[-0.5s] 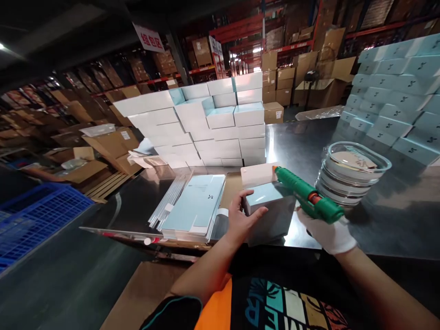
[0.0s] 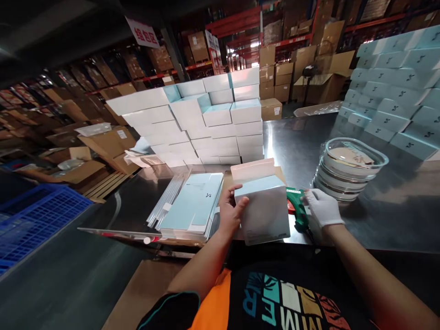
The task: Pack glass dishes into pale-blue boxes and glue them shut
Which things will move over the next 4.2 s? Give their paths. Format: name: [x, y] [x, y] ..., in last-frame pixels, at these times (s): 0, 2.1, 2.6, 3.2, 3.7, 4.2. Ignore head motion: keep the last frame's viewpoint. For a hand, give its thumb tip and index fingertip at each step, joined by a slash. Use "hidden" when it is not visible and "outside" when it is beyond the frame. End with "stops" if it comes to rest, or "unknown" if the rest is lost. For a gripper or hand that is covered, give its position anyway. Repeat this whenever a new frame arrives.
pale-blue box: [263, 205] [227, 94] [218, 100] stops
pale-blue box: [195, 202] [195, 202] [195, 202] [227, 187] [276, 221] [277, 211]
left hand: [248, 197]/[242, 187] [209, 96]/[216, 108] unknown

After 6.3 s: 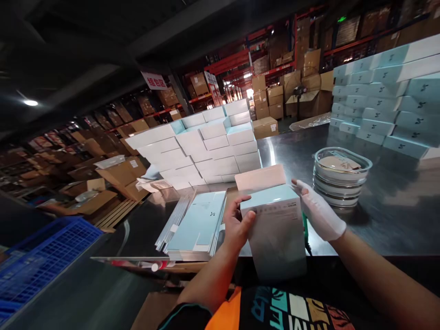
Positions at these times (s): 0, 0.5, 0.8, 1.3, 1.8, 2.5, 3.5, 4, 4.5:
green hot glue gun: [305, 225] [305, 225] [305, 225] [305, 225] [305, 225] [305, 225] [305, 225] [295, 211] [294, 208]
pale-blue box: [275, 229] [272, 227] [270, 217] [232, 169] [261, 192] [265, 194] [266, 214] [264, 222] [256, 220]
glass dish: [342, 163] [342, 163] [342, 163] [337, 164] [347, 161] [352, 143] [263, 199] hidden hidden
left hand: [253, 211]/[249, 199] [260, 218]/[256, 210] [266, 228]/[263, 212] [219, 193]/[188, 173] [249, 217]/[231, 200] [252, 221]/[237, 201] [260, 223]/[251, 206] [257, 228]/[249, 213] [247, 223]/[242, 212]
right hand: [294, 190]/[287, 185] [289, 219]/[283, 211] [288, 221]/[276, 213] [338, 176]/[342, 168] [354, 164]/[352, 169] [365, 141]/[369, 146] [279, 206]/[274, 194] [296, 202]/[299, 210] [290, 220]/[301, 211]

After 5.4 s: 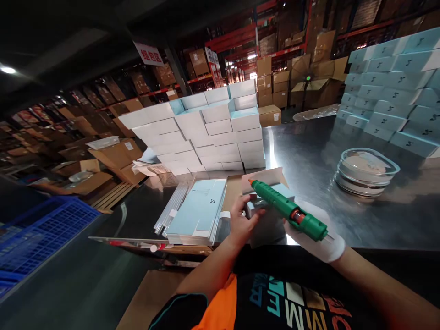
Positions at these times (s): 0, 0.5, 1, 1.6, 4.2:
green hot glue gun: [287, 209] [304, 190] [304, 198] stops
pale-blue box: [269, 213] [264, 210] [271, 213] [267, 218] [245, 106]
pale-blue box: [199, 207] [199, 207] [199, 207] [199, 207] [269, 199]
left hand: [265, 209]/[256, 199] [254, 202]/[248, 195] [256, 205]/[254, 197] [259, 218]/[263, 211] [258, 225]/[240, 193]
right hand: [284, 218]/[288, 221] [299, 190]/[296, 202] unknown

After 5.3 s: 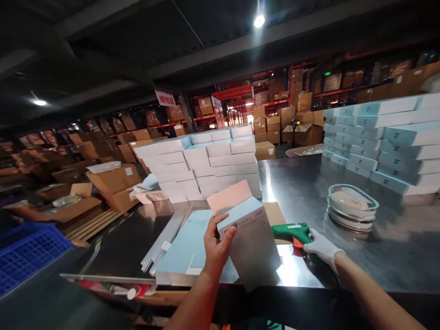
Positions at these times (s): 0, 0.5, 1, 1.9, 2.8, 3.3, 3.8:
green hot glue gun: hidden [316, 225] [307, 226] [290, 227] stops
pale-blue box: [249, 238] [251, 237] [260, 233] [268, 246] [270, 250] [233, 188] [338, 219]
left hand: [233, 225]/[227, 216] [244, 223]/[236, 214] [260, 232]/[250, 219] [251, 227]/[249, 218] [261, 264]/[270, 234] [231, 217]/[231, 215] [312, 236]/[324, 238]

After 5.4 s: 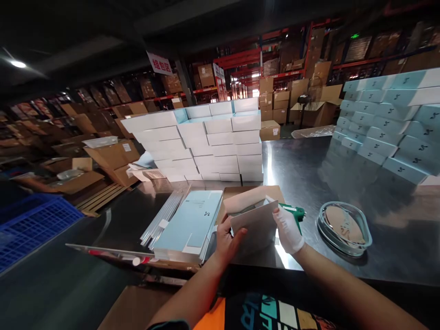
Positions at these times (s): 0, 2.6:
left hand: [246, 226]/[244, 224] [239, 219]/[239, 211]

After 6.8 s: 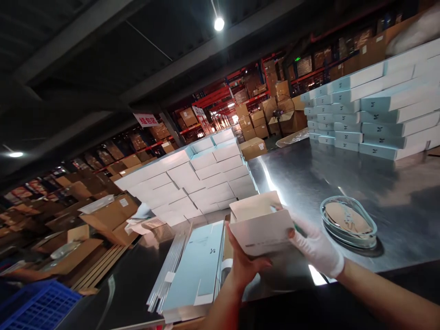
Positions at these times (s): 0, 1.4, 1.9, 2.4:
pale-blue box: [261, 234] [251, 246] [251, 240] [260, 252]
left hand: [269, 259]/[236, 218] [240, 238]/[229, 226] [251, 241]/[238, 227] [236, 239]/[234, 225]

